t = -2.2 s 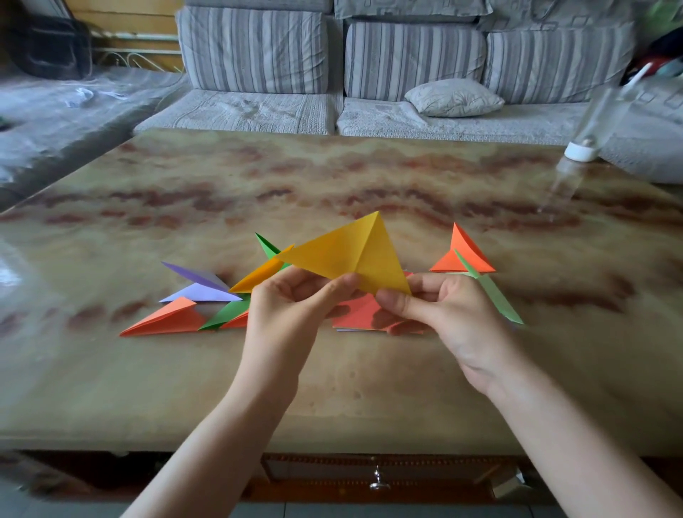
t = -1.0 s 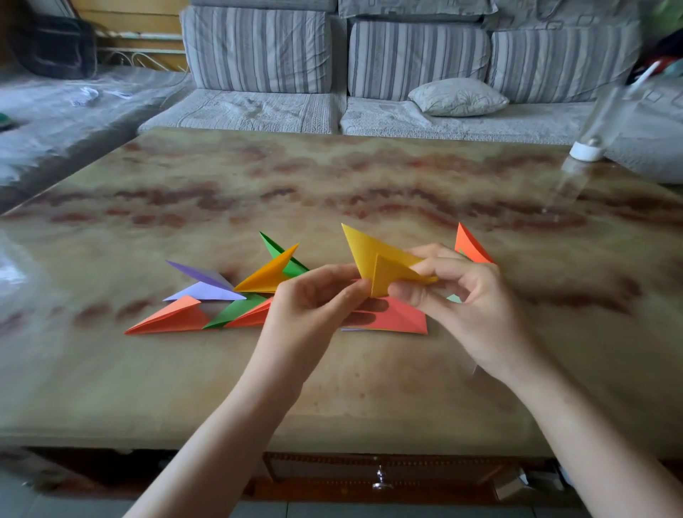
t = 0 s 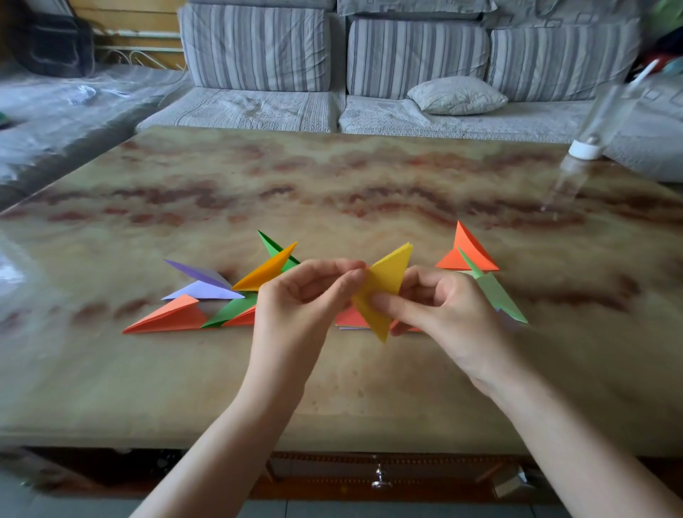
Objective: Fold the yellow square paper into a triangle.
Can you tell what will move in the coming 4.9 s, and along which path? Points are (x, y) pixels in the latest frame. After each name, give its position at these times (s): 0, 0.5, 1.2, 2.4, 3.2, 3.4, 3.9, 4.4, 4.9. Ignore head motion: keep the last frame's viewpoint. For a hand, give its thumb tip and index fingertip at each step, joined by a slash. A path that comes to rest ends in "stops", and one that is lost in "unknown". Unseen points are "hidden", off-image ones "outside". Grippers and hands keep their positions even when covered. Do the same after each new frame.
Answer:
yellow origami paper: (382, 289) (374, 321) (367, 308) (367, 315) (393, 307) (398, 294) (361, 284) (315, 324) (265, 336)
left hand: (363, 277)/(364, 268) (375, 297)/(378, 267) (381, 275)/(359, 302) (383, 290)/(375, 301) (382, 296)/(383, 298) (363, 300)/(365, 307) (324, 291)/(327, 297) (285, 252)/(291, 256) (298, 246)/(301, 254)
right hand: (374, 302)/(372, 295) (393, 299)/(387, 291) (383, 291)/(379, 291) (375, 310)/(378, 305) (387, 277)/(388, 285) (399, 262)/(399, 271) (383, 292)/(384, 252) (351, 324)/(352, 311) (266, 354)/(276, 334)

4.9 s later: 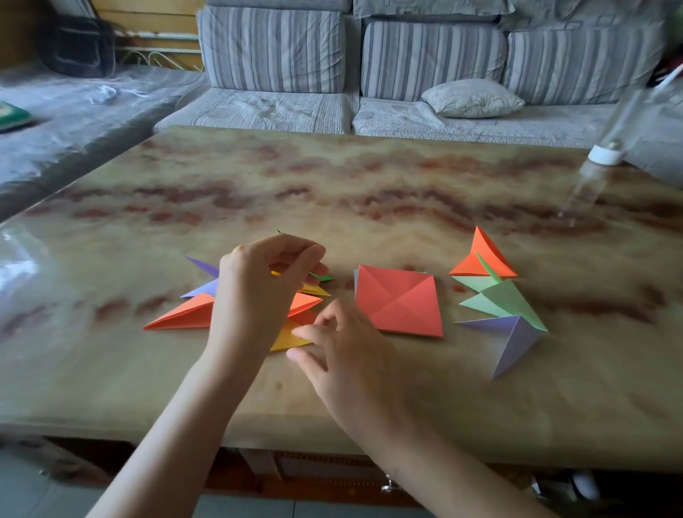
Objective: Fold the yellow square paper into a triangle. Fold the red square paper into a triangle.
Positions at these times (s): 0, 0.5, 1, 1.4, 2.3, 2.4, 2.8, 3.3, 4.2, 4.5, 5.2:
yellow origami paper: (288, 337) (265, 327) stops
red origami paper: (397, 301) (397, 301) (398, 292) (430, 239) (388, 271) (390, 275) (395, 283) (398, 285) (394, 280) (397, 269) (393, 265)
left hand: (317, 249)/(321, 256) (315, 247)/(321, 255) (341, 258)/(351, 274) (345, 244)/(363, 256) (365, 255)/(383, 262) (371, 247)/(393, 268) (387, 285)/(386, 262) (388, 281)/(387, 265) (399, 308)/(389, 276) (401, 292)/(389, 273) (398, 285)/(387, 267)
right hand: (283, 354)/(293, 335) (341, 305)/(329, 292) (396, 308)/(392, 306) (449, 249)/(443, 236) (416, 275)/(415, 272) (414, 275)/(418, 270) (407, 278)/(413, 261) (408, 278)/(414, 276) (413, 273)/(411, 271) (395, 299)/(389, 296) (436, 261)/(433, 262)

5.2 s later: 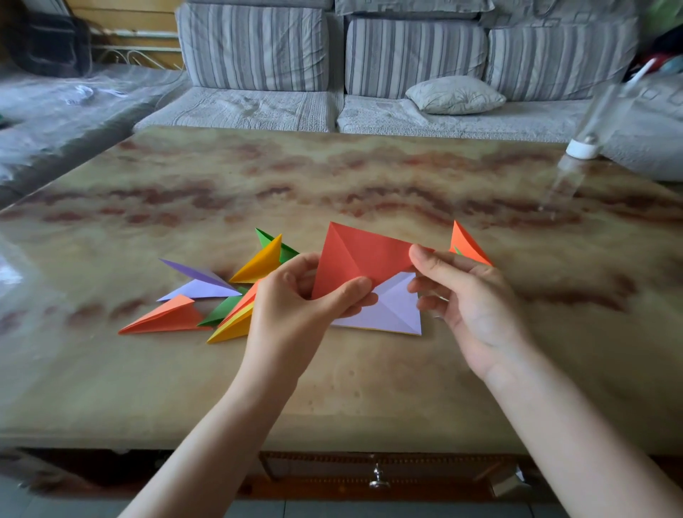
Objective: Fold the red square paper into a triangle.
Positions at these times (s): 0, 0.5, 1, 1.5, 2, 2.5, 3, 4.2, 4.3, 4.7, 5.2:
red origami paper: (357, 260) (362, 276) (386, 272) (392, 262) (404, 233) (368, 275) (377, 259) (368, 293) (361, 298) (380, 297) (390, 305)
left hand: (373, 280)/(362, 263) (374, 302)/(364, 276) (363, 307)/(353, 281) (344, 286)/(335, 260) (351, 267)/(345, 254) (348, 279)/(354, 277) (352, 267)/(368, 267) (361, 269)/(360, 269) (361, 273)/(363, 270) (373, 291)/(376, 285) (373, 298)/(377, 294)
right hand: (409, 256)/(407, 257) (382, 273)/(385, 250) (394, 279)/(408, 279) (399, 269)/(412, 268) (412, 251)/(413, 252) (422, 265)/(389, 234) (389, 268)/(394, 264) (390, 266)/(393, 268) (381, 275)/(384, 275) (383, 280)/(387, 282) (382, 273)/(383, 279)

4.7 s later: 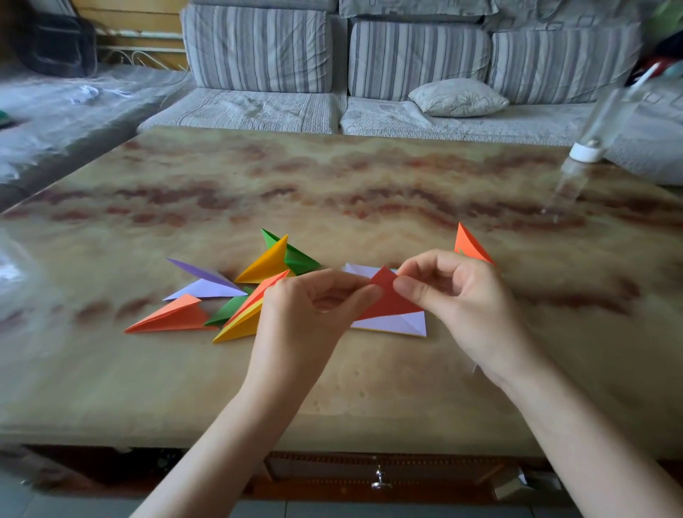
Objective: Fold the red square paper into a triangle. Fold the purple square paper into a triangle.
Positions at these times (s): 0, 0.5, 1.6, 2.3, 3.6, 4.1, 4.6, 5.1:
red origami paper: (386, 298) (396, 306) (354, 299) (332, 283) (346, 239) stops
purple origami paper: (397, 324) (397, 324) (397, 324) (397, 324) (366, 295) (381, 255) (342, 274) (373, 285)
left hand: (379, 292)/(383, 286) (379, 299)/(384, 295) (351, 282)/(349, 278) (326, 270)/(328, 262) (338, 285)/(351, 275) (334, 266)/(344, 273) (337, 271)/(352, 265) (389, 292)/(381, 267)
right hand: (389, 282)/(394, 283) (389, 274)/(390, 281) (368, 302)/(377, 301) (363, 290)/(374, 275) (361, 325)/(360, 293) (418, 262)/(408, 261) (378, 301)/(376, 289) (389, 273)/(399, 254)

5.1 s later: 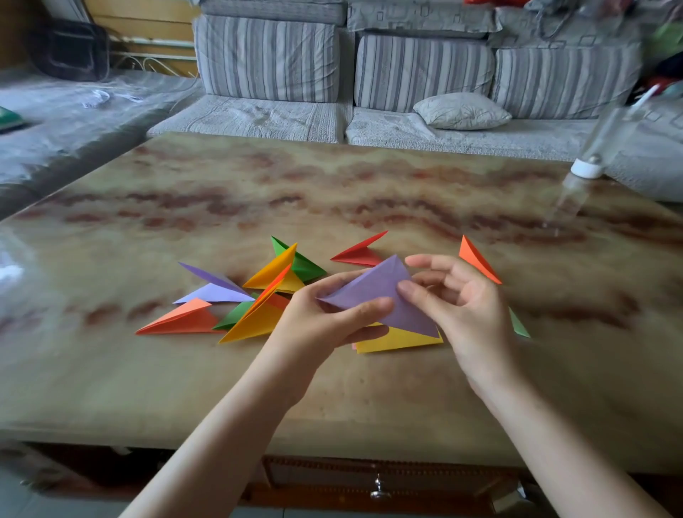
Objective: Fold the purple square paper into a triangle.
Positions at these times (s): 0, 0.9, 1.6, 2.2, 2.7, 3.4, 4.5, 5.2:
purple origami paper: (385, 296) (388, 296) (389, 297) (391, 292) (377, 280) (370, 281) (399, 287) (386, 290)
left hand: (397, 302)/(388, 277) (376, 296)/(381, 282) (378, 295)/(382, 283) (396, 310)/(389, 304) (382, 298)/(377, 302) (372, 296)/(367, 297) (332, 260)/(321, 240) (367, 292)/(375, 288)
right hand: (397, 283)/(406, 265) (403, 274)/(406, 277) (405, 276)/(408, 277) (410, 272)/(412, 276) (387, 319)/(378, 315) (407, 324)/(376, 293) (399, 313)/(398, 309) (441, 302)/(402, 261)

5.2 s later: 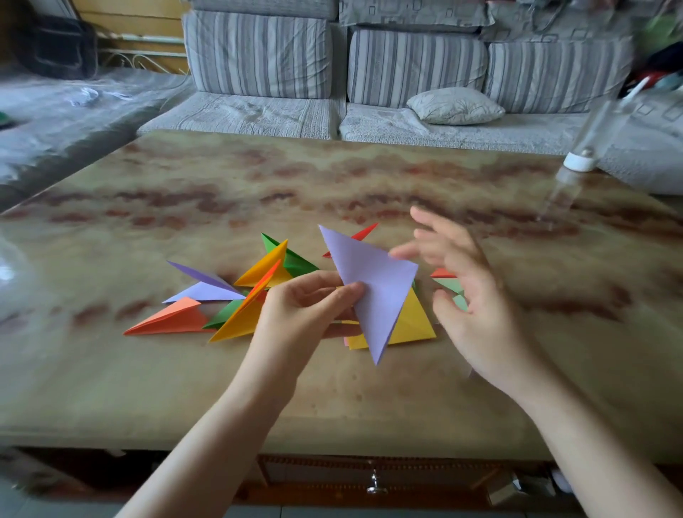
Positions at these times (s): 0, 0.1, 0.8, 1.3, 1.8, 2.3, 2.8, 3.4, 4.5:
purple origami paper: (377, 285) (379, 290) (395, 285) (380, 324) (374, 326) (369, 320) (377, 310) (402, 314) (499, 254)
left hand: (358, 288)/(366, 284) (362, 291)/(374, 290) (366, 284)/(380, 282) (372, 299)/(385, 301) (382, 296)/(385, 303) (365, 297)/(371, 304) (379, 299)/(382, 296) (382, 305)/(387, 308) (397, 336)/(393, 299)
right hand: (432, 297)/(392, 256) (401, 312)/(377, 293) (384, 294)/(389, 277) (395, 298)/(396, 295) (386, 301)/(387, 301) (407, 312)/(408, 316) (389, 311)/(394, 307) (402, 281)/(404, 289) (509, 237)/(514, 231)

